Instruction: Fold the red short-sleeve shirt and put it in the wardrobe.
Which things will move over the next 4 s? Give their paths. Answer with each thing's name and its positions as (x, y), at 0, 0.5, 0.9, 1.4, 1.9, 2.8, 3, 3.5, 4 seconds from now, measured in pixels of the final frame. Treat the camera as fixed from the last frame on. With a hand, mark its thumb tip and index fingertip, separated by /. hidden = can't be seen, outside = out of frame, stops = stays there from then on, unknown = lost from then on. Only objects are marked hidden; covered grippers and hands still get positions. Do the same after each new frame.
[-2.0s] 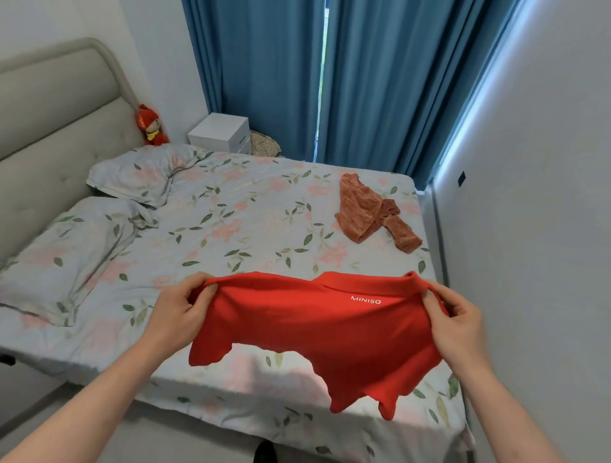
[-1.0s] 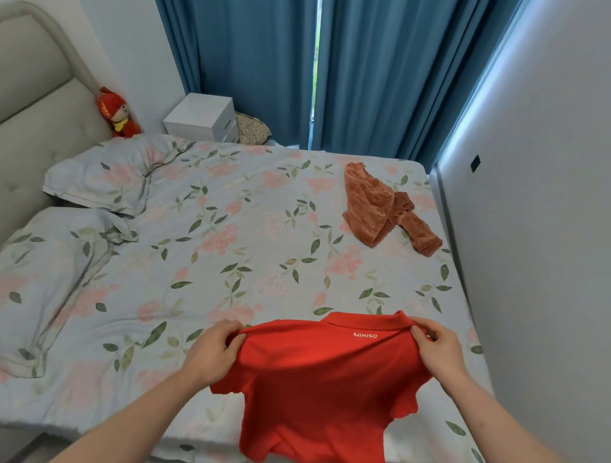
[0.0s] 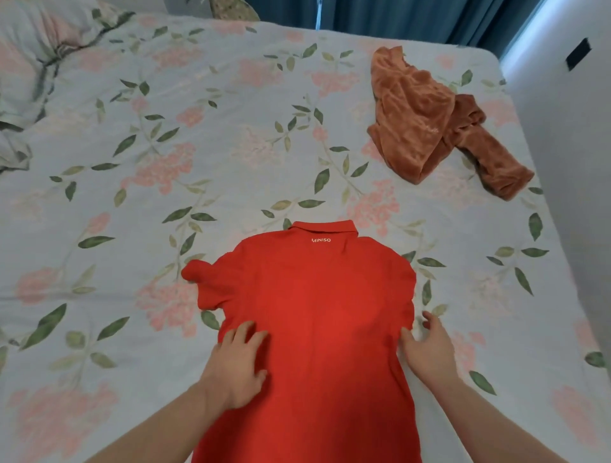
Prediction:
left hand: (268, 370)/(267, 326) (278, 390)/(272, 328) (276, 391)/(274, 329) (273, 392)/(274, 330) (268, 394)/(274, 330) (246, 305)/(240, 287) (226, 276)/(191, 269) (225, 274)/(210, 283) (235, 274)/(230, 279)
right hand: (402, 330)/(421, 317) (403, 312)/(404, 313) (453, 310)/(453, 306) (386, 354)/(400, 323) (359, 391)/(375, 341) (322, 407)/(339, 337) stops

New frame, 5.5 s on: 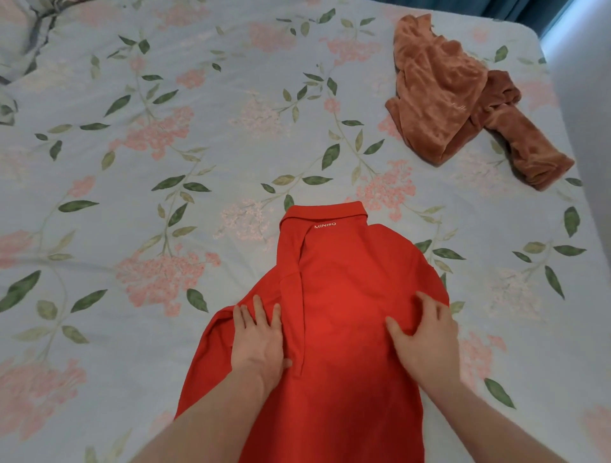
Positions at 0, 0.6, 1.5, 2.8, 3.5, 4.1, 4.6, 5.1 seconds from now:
red short-sleeve polo shirt: (329, 348) (326, 345) (315, 351) (306, 353) (295, 428) (299, 425) (300, 431) (302, 430)
left hand: (292, 352)/(275, 296) (292, 350)/(274, 296) (291, 353)/(275, 298) (268, 246)/(278, 244) (239, 374)/(250, 349) (255, 375)/(248, 382) outside outside
right hand: (387, 319)/(417, 293) (414, 295)/(417, 288) (339, 358)/(339, 343) (366, 264)/(357, 257) (373, 407)/(348, 364) (341, 418)/(338, 365) outside/(383, 455) outside

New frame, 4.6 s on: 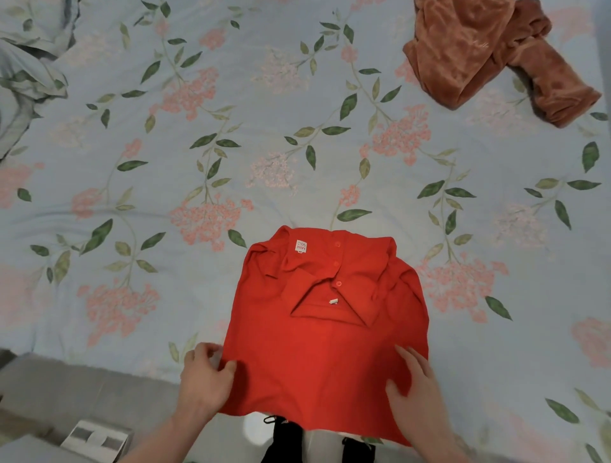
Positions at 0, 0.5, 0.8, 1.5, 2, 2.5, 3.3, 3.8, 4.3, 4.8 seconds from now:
red short-sleeve polo shirt: (327, 332) (328, 335) (327, 337) (331, 302) (336, 277) (342, 276) (336, 279) stops
left hand: (235, 365)/(220, 354) (243, 390)/(239, 395) (245, 390)/(245, 389) (236, 293)/(241, 295) (262, 226)/(252, 229) (289, 259)/(270, 217) (341, 271)/(323, 231) (344, 270)/(326, 230) (328, 236)/(320, 240) (362, 281)/(367, 255)
right hand: (390, 387)/(392, 348) (405, 411)/(424, 405) (401, 401)/(405, 407) (436, 313)/(429, 311) (424, 258)/(427, 259) (411, 273)/(435, 244) (350, 265)/(377, 240) (352, 261)/(376, 237) (370, 241)/(370, 246) (422, 274)/(457, 275)

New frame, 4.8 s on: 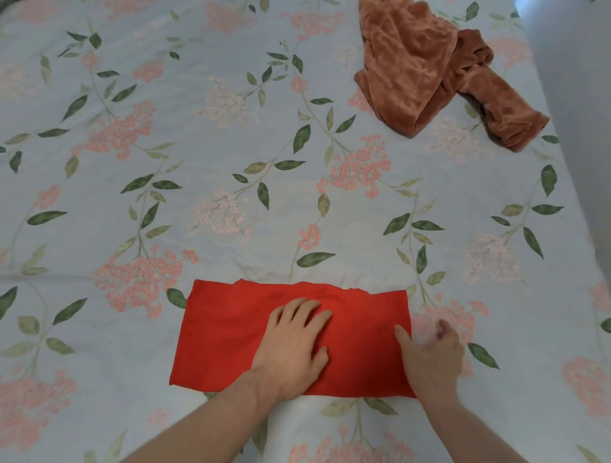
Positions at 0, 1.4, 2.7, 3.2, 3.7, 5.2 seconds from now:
red short-sleeve polo shirt: (296, 339) (249, 334) (240, 336) (237, 334) (238, 334) hidden
left hand: (327, 345)/(332, 310) (215, 332)/(223, 318) (217, 299)/(204, 305) (194, 299)/(189, 300) (210, 304)/(199, 276) unknown
right hand: (397, 326)/(435, 322) (252, 324)/(268, 288) (233, 340)/(255, 285) (232, 338)/(253, 284) (232, 333)/(260, 280) unknown

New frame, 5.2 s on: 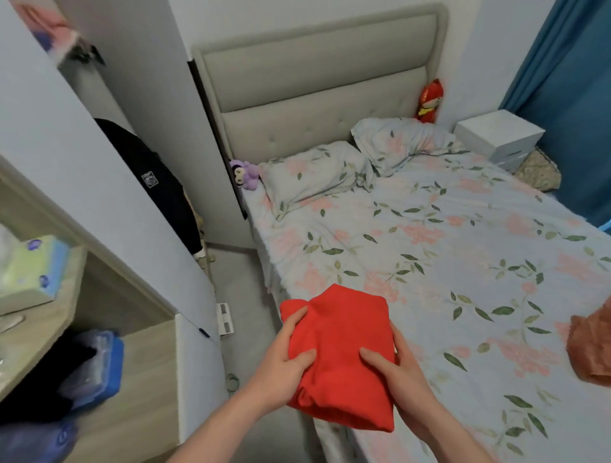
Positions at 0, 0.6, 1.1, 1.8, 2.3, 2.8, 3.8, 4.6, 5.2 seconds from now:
red short-sleeve polo shirt: (342, 355) (195, 311) (189, 210) (161, 91) (141, 47) (105, 3) outside outside outside
left hand: (313, 350)/(308, 307) (179, 304)/(173, 266) (174, 216)/(166, 186) (152, 100)/(143, 80) (133, 59)/(122, 37) (96, 19)/outside outside outside outside
right hand: (355, 352)/(376, 317) (228, 300)/(248, 266) (217, 206)/(229, 182) (187, 100)/(193, 82) (166, 58)/(170, 45) (127, 19)/(131, 0) outside outside outside

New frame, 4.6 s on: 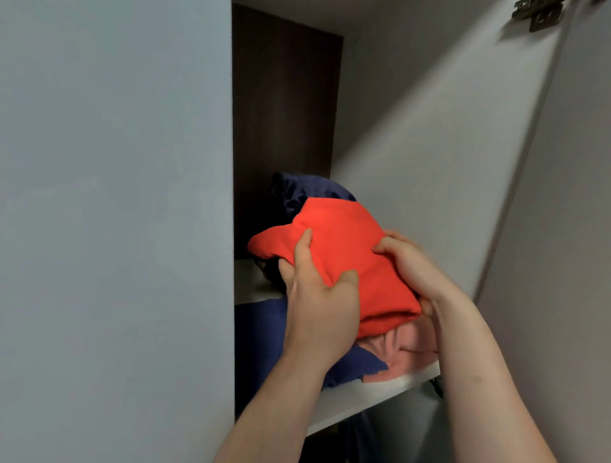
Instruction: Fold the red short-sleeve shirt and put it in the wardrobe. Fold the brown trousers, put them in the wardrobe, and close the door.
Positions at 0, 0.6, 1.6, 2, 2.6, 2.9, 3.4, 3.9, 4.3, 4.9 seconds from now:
red short-sleeve polo shirt: (342, 263) (307, 321) (289, 331) (287, 339) (287, 339) (287, 339) (287, 339) hidden hidden hidden
left hand: (348, 266)/(313, 220) (313, 333)/(304, 261) (324, 348)/(317, 315) (328, 348)/(317, 315) (366, 386)/(386, 359) (407, 429)/(438, 401) outside unknown
right hand: (372, 250)/(363, 239) (323, 300)/(315, 282) (377, 312)/(359, 290) (377, 317)/(366, 306) (452, 422)/(437, 381) outside unknown

